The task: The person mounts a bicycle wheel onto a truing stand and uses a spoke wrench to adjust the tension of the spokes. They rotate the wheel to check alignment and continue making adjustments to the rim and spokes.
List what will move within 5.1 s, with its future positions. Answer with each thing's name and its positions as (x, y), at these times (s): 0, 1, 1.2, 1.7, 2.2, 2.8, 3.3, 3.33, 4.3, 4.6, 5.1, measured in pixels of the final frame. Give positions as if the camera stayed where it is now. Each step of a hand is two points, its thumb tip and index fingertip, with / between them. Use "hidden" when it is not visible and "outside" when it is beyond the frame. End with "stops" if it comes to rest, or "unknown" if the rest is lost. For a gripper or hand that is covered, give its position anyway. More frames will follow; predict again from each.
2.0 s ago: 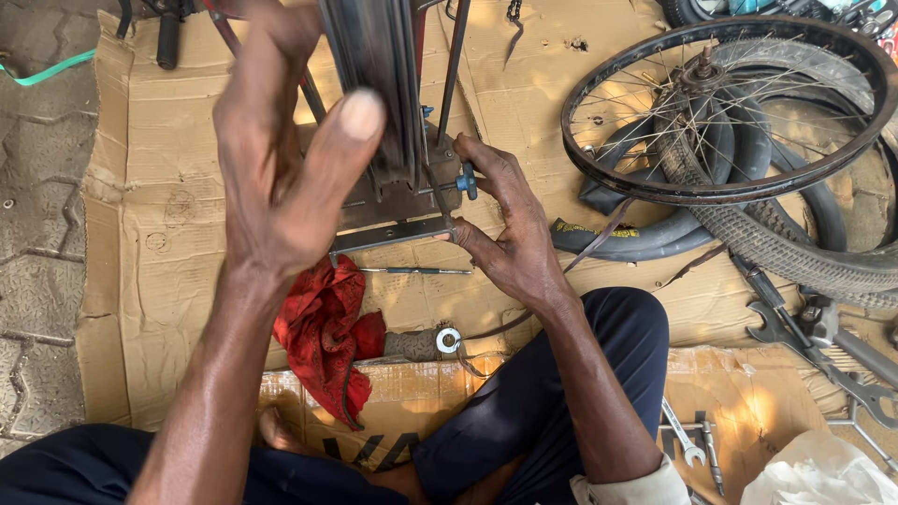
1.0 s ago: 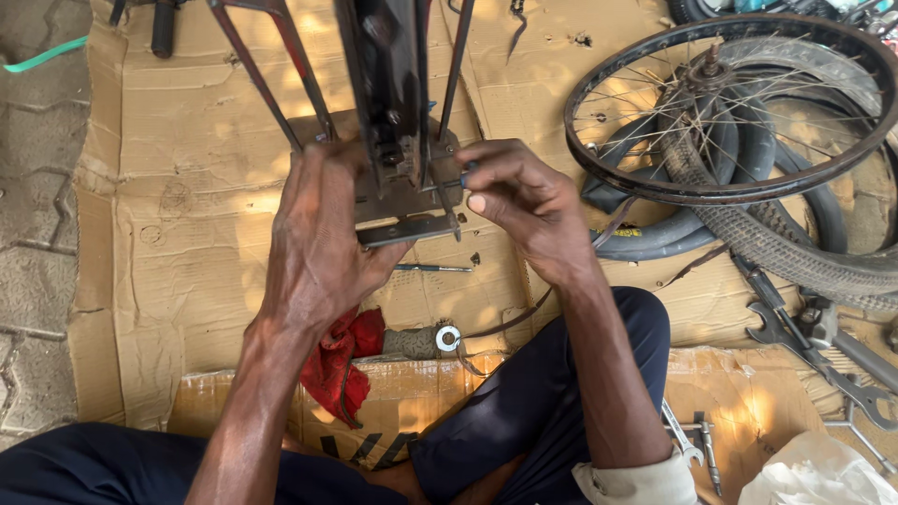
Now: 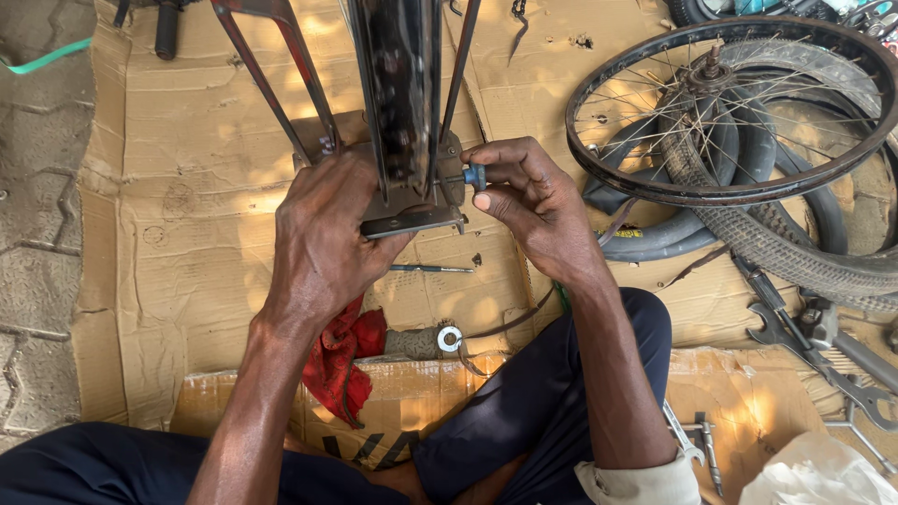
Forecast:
black bicycle wheel without tire: (397, 81) (397, 81) (397, 81) (397, 81) (397, 81) (412, 88) (407, 97) (409, 99) (411, 89) (407, 90) (410, 84)
round silver spoke wrench: (449, 338) (449, 338) (449, 338) (449, 338) (449, 338) (450, 347) (451, 340) (450, 341) (462, 305) stops
left hand: (421, 230)/(391, 180) (423, 213)/(389, 176) (426, 219)/(391, 178) (424, 205)/(384, 168) (417, 246)/(368, 152) (309, 9)/(301, 74) (317, 121)/(344, 153) (331, 137)/(351, 149) (398, 152)/(378, 158) (407, 141)/(377, 151) (401, 147)/(405, 167)
right hand: (475, 204)/(476, 163) (439, 132)/(439, 140) (436, 132)/(429, 134) (425, 128)/(424, 119) (452, 151)/(450, 166) (442, 362)/(450, 315) (436, 348)/(448, 301) (436, 347)/(447, 302) (452, 308)/(448, 297) stops

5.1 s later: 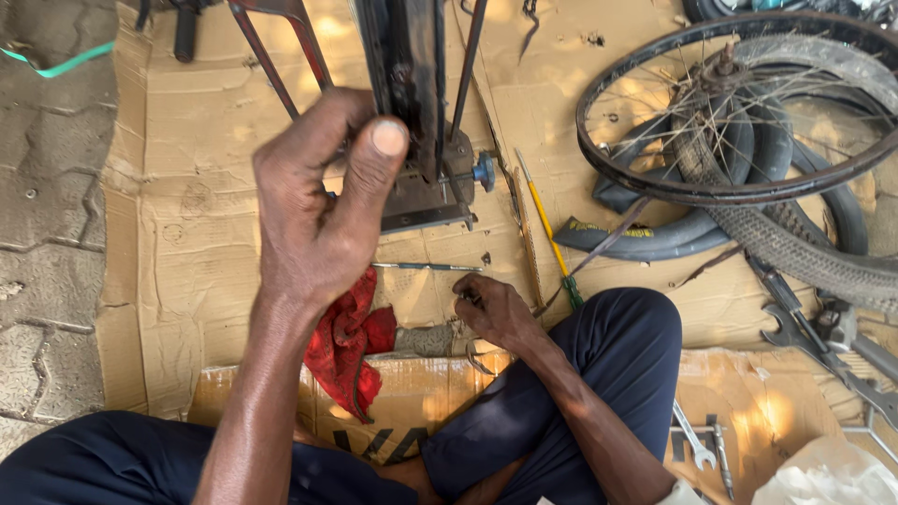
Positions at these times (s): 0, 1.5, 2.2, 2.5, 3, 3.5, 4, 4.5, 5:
black bicycle wheel without tire: (407, 70) outside (423, 29) (407, 59) (417, 64) (415, 61) (424, 63) (434, 73) (419, 78)
round silver spoke wrench: (467, 296) (473, 310) (465, 281) (465, 286) (466, 291) (467, 292) (472, 273) (472, 280) (469, 282)
left hand: (396, 129)/(404, 152) outside (255, 65)/(391, 63) (290, 31)/(351, 57) (395, 75)/(367, 85) (412, 83)/(379, 107) (416, 74)/(385, 110) (402, 82)/(396, 118) (434, 148)/(405, 164)
right hand: (459, 304)/(460, 291) (469, 324)/(465, 313) (458, 286)/(462, 271) (455, 292)/(459, 274) (455, 298)/(460, 280) (456, 298)/(458, 280) (468, 282)/(473, 263) (461, 290)/(466, 271) (459, 291)/(462, 272)

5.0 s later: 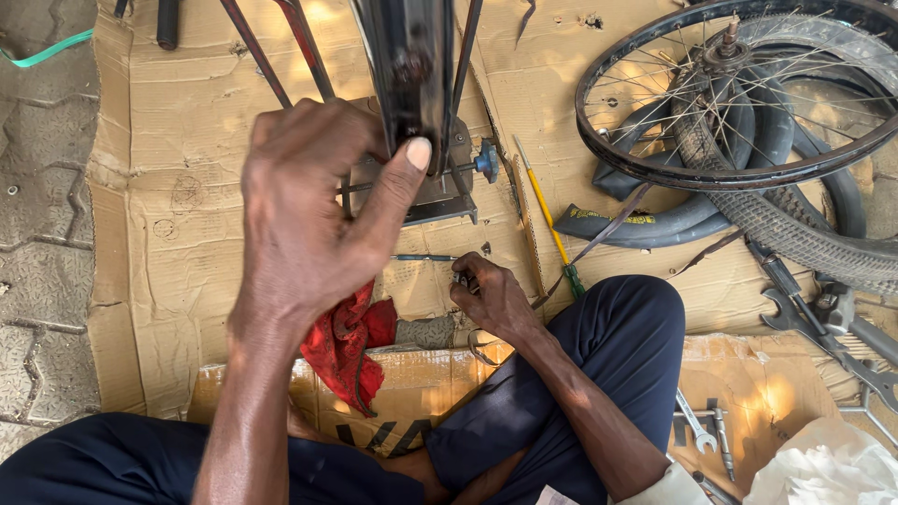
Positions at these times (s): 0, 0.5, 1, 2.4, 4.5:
black bicycle wheel without tire: (407, 70) (404, 63) (408, 45) outside (418, 84)
left hand: (423, 151)/(393, 167) (416, 132)/(393, 151) (417, 154)/(419, 156) outside (335, 25)/(324, 54)
right hand: (455, 289)/(458, 269) (455, 289)/(459, 268) (458, 287)/(460, 265) (513, 269)/(517, 246) (654, 491)/(709, 456)

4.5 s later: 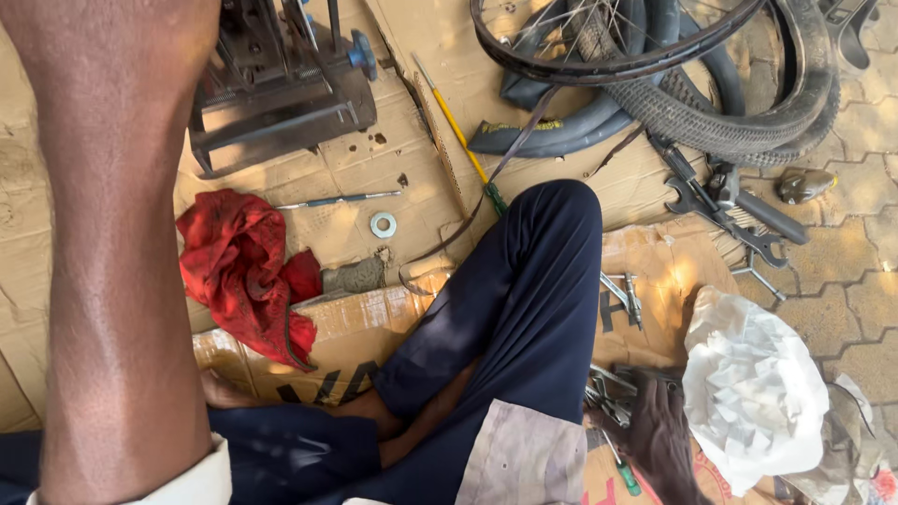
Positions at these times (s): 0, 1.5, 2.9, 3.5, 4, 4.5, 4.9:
black bicycle wheel without tire: (260, 28) (221, 34) outside outside outside outside outside
red-handled pliers: hidden (604, 302) (453, 239) (358, 226) (341, 192) (335, 177) (348, 178)
bunch of metal hand tools: (606, 396) (627, 268) (646, 301) stops
right hand: (591, 416)/(632, 372) (613, 300)/(662, 285) (466, 286)/(437, 237) (401, 282)/(314, 222) (393, 229)/(309, 187) (394, 215)/(298, 197) (410, 215)/(314, 201)

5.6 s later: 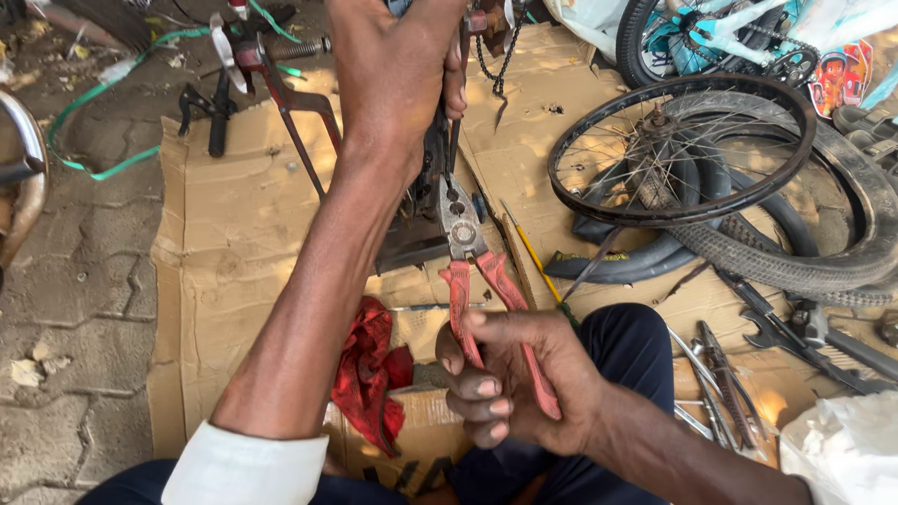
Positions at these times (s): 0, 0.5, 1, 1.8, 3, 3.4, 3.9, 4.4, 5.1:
black bicycle wheel without tire: (435, 126) (445, 137) (443, 137) (421, 97) (436, 115) (434, 113) (426, 101) (419, 70) (426, 116)
red-handled pliers: (473, 269) (457, 278) (455, 269) (478, 259) (475, 270) (459, 270) (460, 251) (474, 346) (483, 363)
left hand: outside/(464, 28) outside/(454, 37) outside/(463, 35) outside outside outside outside/(444, 11) outside (377, 65)/(426, 89)
right hand: (470, 313)/(458, 365) (436, 350)/(433, 368) (418, 341)/(379, 341) (500, 300)/(422, 287) (470, 360)/(462, 381) (457, 369)/(440, 374) (449, 340)/(417, 344) (472, 377)/(454, 373) (477, 394)/(466, 407)

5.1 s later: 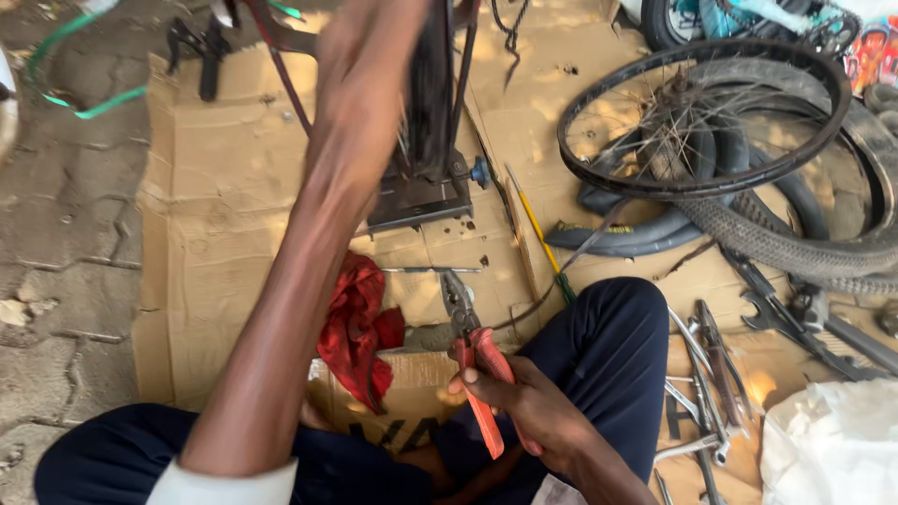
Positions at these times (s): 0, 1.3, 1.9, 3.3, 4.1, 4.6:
black bicycle wheel without tire: (428, 84) (420, 138) (423, 137) (425, 131) (425, 119) (426, 123)
red-handled pliers: (473, 344) (415, 359) stops
left hand: (377, 24)/(429, 54) (415, 90)/(393, 135) (420, 91)/(390, 144) (430, 114)/(397, 150) (421, 127)/(398, 155) (422, 195)/(403, 194)
right hand: (465, 375)/(454, 386) (420, 394)/(428, 351) (422, 392)/(430, 346) stops

